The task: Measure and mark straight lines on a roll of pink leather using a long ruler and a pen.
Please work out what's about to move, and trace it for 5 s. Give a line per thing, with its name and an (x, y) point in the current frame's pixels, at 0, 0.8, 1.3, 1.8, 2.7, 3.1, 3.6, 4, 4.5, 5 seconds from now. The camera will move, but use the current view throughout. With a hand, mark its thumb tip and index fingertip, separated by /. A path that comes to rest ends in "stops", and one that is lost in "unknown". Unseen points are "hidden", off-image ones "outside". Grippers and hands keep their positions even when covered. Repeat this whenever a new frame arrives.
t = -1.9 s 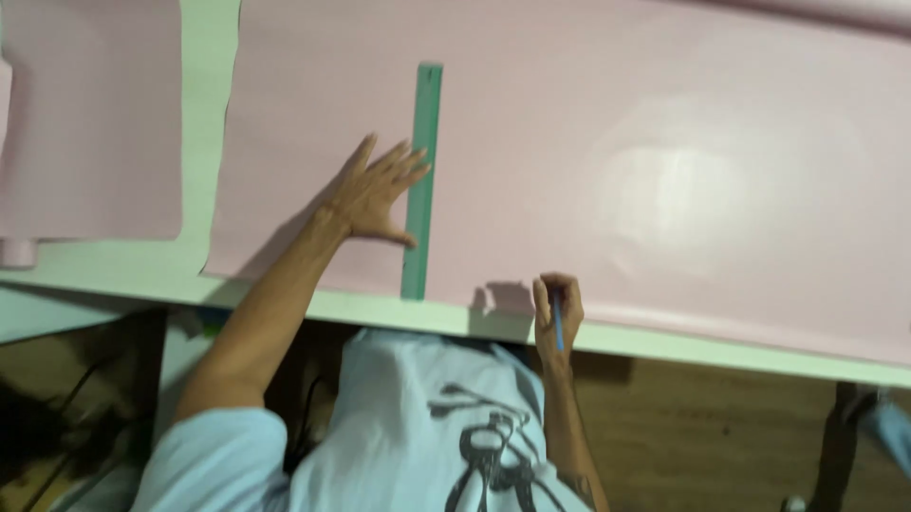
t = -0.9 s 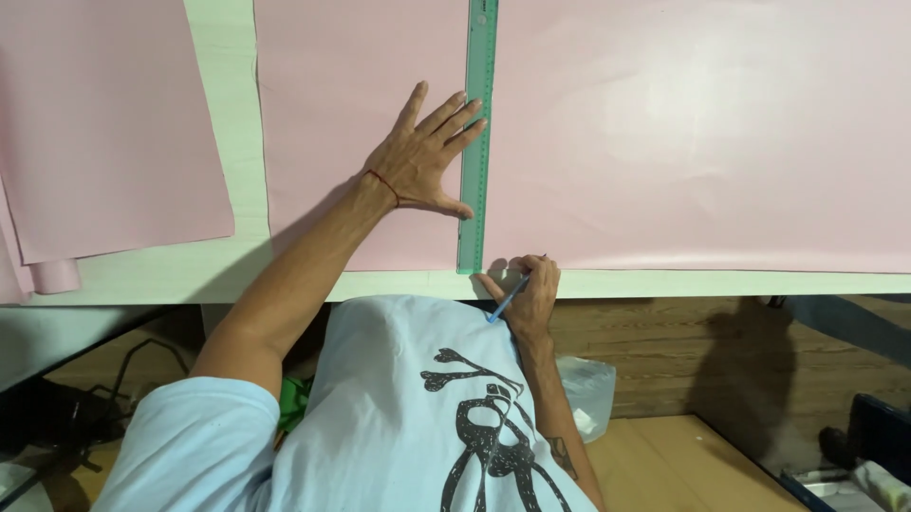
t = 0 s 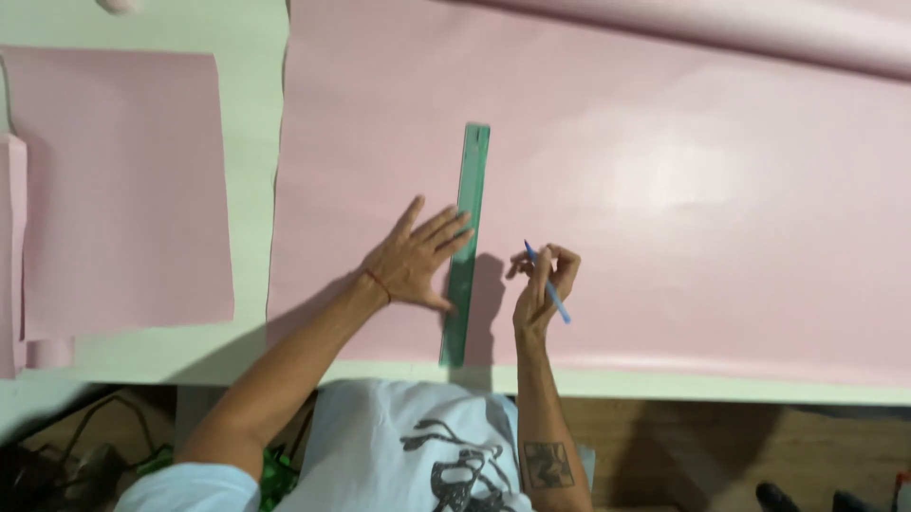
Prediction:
green transparent ruler: (464, 245) (470, 242) (471, 241) (474, 240) (458, 255) (400, 250) (296, 245) (295, 250) (294, 254) (299, 246)
blue pen: (548, 283) (517, 173) (517, 172) (518, 169) (538, 229) (547, 295) (535, 319) (375, 378) (346, 394) (351, 386)
left hand: (451, 319)/(468, 229) (458, 320)/(473, 237) (458, 315)/(472, 237) (461, 317)/(475, 237) (447, 331)/(461, 238) (397, 326)/(401, 226) (290, 325)/(299, 221) (296, 289)/(302, 188) (291, 290)/(303, 192) (298, 283)/(300, 181)
right hand: (548, 252)/(546, 251) (506, 143)/(513, 159) (508, 142)/(514, 160) (510, 138)/(517, 157) (524, 205)/(531, 218) (530, 271)/(539, 283) (521, 294)/(525, 301) (376, 343)/(378, 320) (309, 383)/(333, 350) (314, 376)/(341, 350)

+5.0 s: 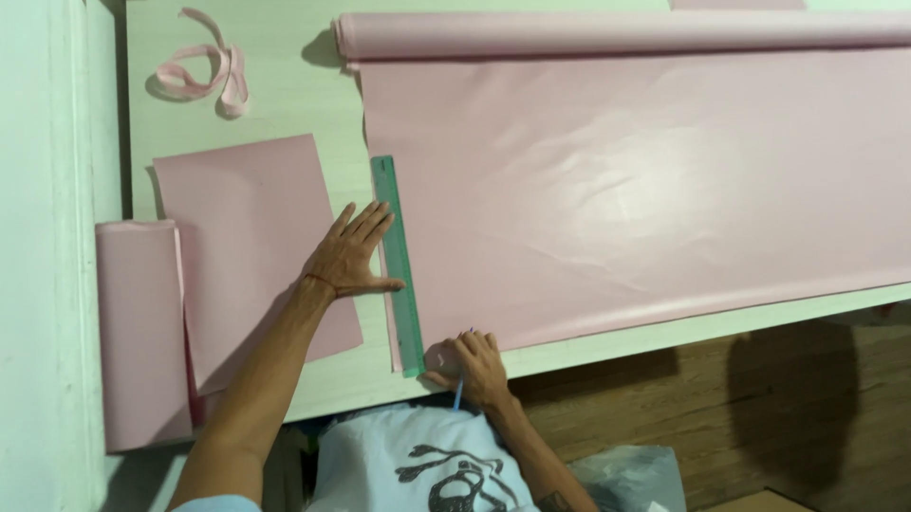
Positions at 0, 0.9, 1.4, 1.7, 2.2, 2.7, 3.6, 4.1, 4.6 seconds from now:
green transparent ruler: (397, 265) (400, 248) (404, 259) (405, 292) (408, 301) (405, 293) (404, 285) stops
blue pen: (463, 375) (460, 374) (463, 385) (465, 411) (535, 360) (480, 248) (431, 218) stops
left hand: (403, 293)/(388, 214) (410, 291)/(394, 211) (413, 306)/(397, 221) (413, 328)/(394, 248) (418, 334)/(396, 255) (416, 324)/(394, 243) (410, 328)/(396, 254) stops
right hand: (429, 375)/(447, 345) (424, 369)/(458, 357) (429, 379)/(461, 365) (433, 403)/(460, 383) (526, 319)/(509, 325) (467, 225)/(473, 224) (419, 199)/(428, 208) stops

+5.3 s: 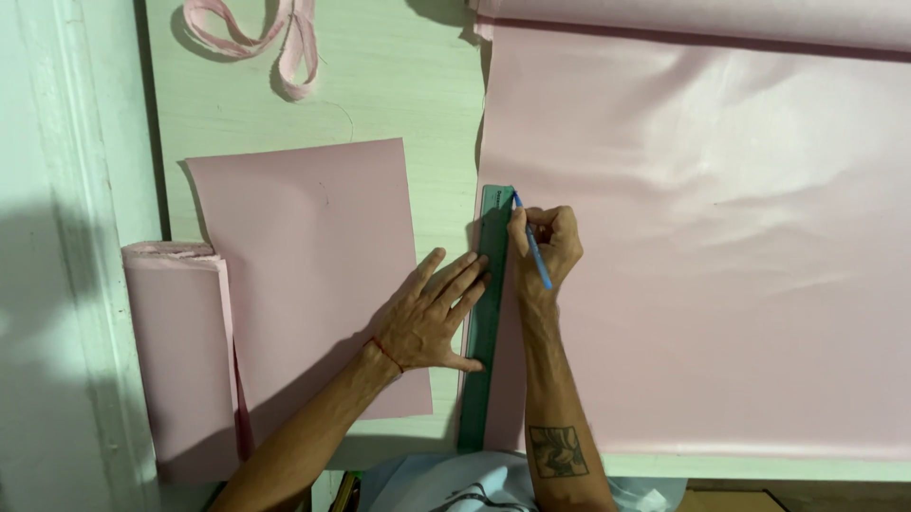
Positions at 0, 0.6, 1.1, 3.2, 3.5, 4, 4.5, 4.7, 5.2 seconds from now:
green transparent ruler: (484, 317) (487, 320) (493, 342) (894, 305) (890, 321) outside outside outside outside
blue pen: (532, 242) (534, 241) (613, 273) hidden hidden outside outside outside outside
left hand: (483, 377)/(478, 279) (485, 380)/(478, 282) (496, 391)/(491, 282) (848, 372)/(867, 320) (863, 365)/(863, 319) outside outside outside outside
right hand: (523, 206)/(535, 226) (525, 204)/(535, 226) (603, 244)/(604, 250) outside outside outside outside outside outside

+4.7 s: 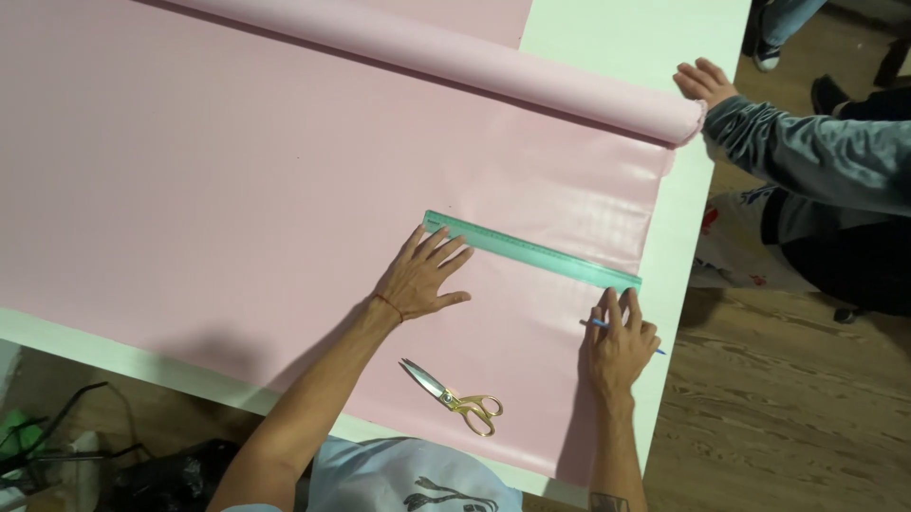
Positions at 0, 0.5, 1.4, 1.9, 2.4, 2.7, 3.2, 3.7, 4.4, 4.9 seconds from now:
green transparent ruler: (532, 253) (539, 249) (545, 245) (540, 243) (537, 241) (535, 241) (534, 242) (531, 256) (352, 248) (337, 219)
blue pen: (623, 336) (630, 332) (635, 329) (630, 329) (528, 216) (484, 203) (556, 233) (811, 395) (479, 325) (436, 299)
left hand: (469, 298)/(468, 248) (475, 293)/(471, 239) (479, 286)/(475, 234) (477, 283)/(476, 232) (483, 291)/(473, 230) (480, 294)/(471, 230) (478, 301)/(473, 232) (470, 310)/(466, 246) (294, 297)/(283, 245) (275, 262)/(273, 206)
right hand: (595, 309)/(611, 290) (605, 305)/(622, 286) (609, 300)/(628, 284) (606, 299)/(627, 283) (527, 210)/(526, 212) (471, 201)/(479, 201) (545, 230)/(553, 229) (793, 370)/(799, 370) (469, 313)/(469, 289) (425, 278)/(436, 258)

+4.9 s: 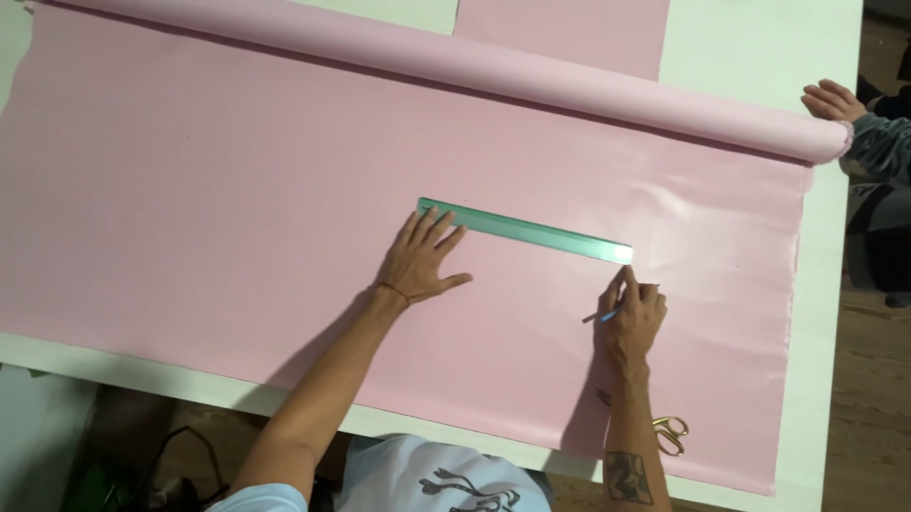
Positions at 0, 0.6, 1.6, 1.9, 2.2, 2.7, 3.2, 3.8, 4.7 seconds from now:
green transparent ruler: (524, 232) (514, 222) (516, 219) (517, 221) (517, 224) (510, 226) (511, 224) (496, 238) (388, 234)
blue pen: (626, 304) (616, 296) (623, 296) (619, 298) (626, 302) (480, 200) (553, 223) (693, 310) (500, 299)
left hand: (471, 277)/(461, 223) (462, 275)/(454, 213) (464, 274)/(455, 213) (463, 275)/(454, 214) (462, 277)/(455, 216) (467, 283)/(455, 231) (469, 286)/(460, 222) (450, 293)/(441, 234) (338, 285)/(330, 229)
right hand: (611, 285)/(623, 265) (608, 278)/(619, 252) (611, 280)/(627, 257) (609, 280)/(625, 257) (624, 276)/(632, 262) (467, 197)/(473, 197) (537, 219)/(545, 220) (680, 294)/(677, 283) (495, 295)/(490, 265)

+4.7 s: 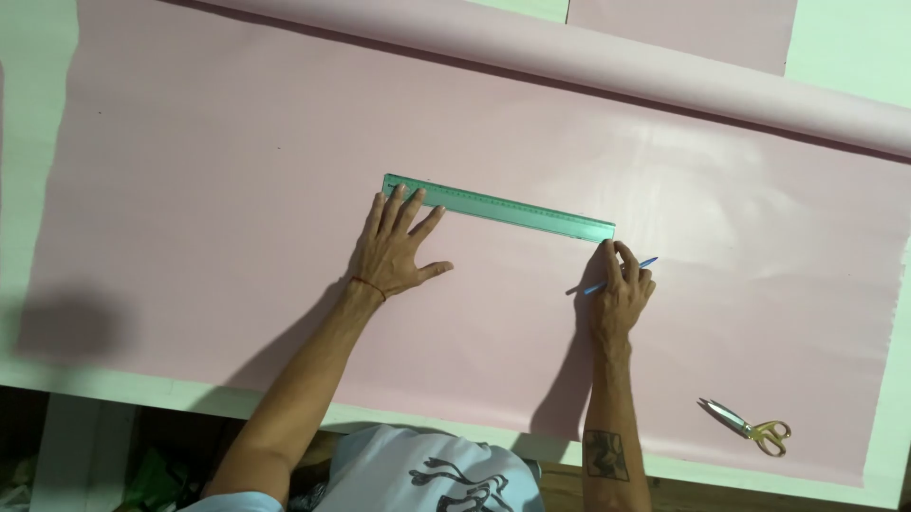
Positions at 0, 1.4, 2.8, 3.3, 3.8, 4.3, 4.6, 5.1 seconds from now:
blue pen: (621, 276) (618, 274) (458, 166) (698, 235) (629, 282) (620, 285) (617, 287) (613, 287)
right hand: (613, 271)/(609, 239) (616, 274)/(610, 237) (441, 164)/(448, 165) (678, 223)/(682, 219) (612, 270)/(609, 251) (606, 273)/(610, 246) (599, 270)/(611, 245) (595, 272)/(609, 246)

